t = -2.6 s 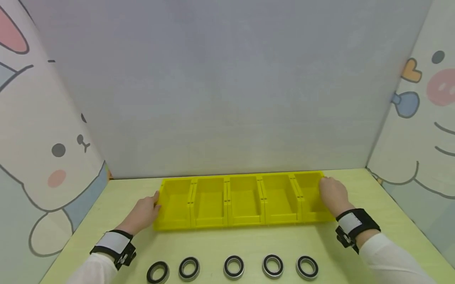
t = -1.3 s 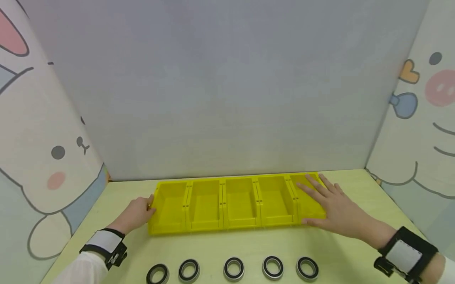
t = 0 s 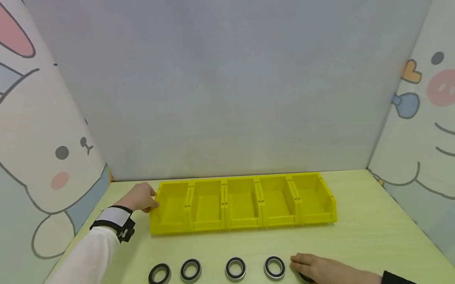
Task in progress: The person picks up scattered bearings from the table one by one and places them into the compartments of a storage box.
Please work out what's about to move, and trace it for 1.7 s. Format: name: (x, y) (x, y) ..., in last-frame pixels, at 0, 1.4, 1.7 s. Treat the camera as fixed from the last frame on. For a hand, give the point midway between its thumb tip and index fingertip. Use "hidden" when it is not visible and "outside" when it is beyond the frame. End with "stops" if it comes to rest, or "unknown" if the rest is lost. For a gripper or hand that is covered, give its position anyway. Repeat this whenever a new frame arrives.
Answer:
black and silver ring bearing: (306, 275) (313, 195) hidden
right hand: (282, 262) (295, 195) unknown

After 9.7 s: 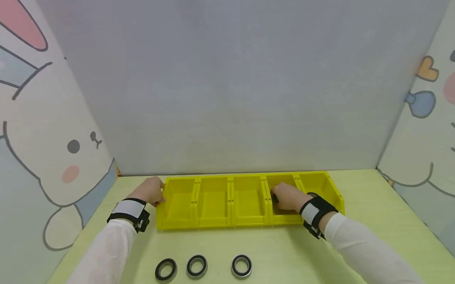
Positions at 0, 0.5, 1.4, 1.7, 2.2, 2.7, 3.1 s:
right hand: (265, 196) (260, 175) (223, 233) (222, 251) (226, 259) (228, 261) unknown

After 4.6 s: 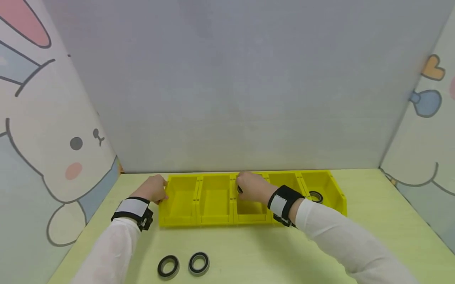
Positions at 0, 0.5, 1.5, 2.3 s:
black and silver ring bearing: (240, 189) (243, 194) hidden (249, 193)

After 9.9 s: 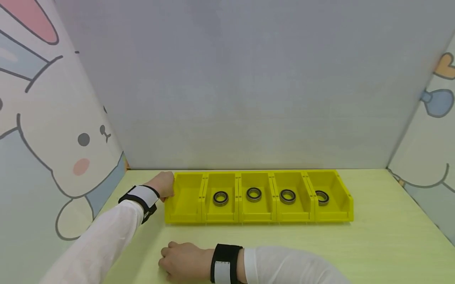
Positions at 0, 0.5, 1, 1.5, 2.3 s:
right hand: (168, 259) (175, 254) (179, 217) (180, 200) unknown

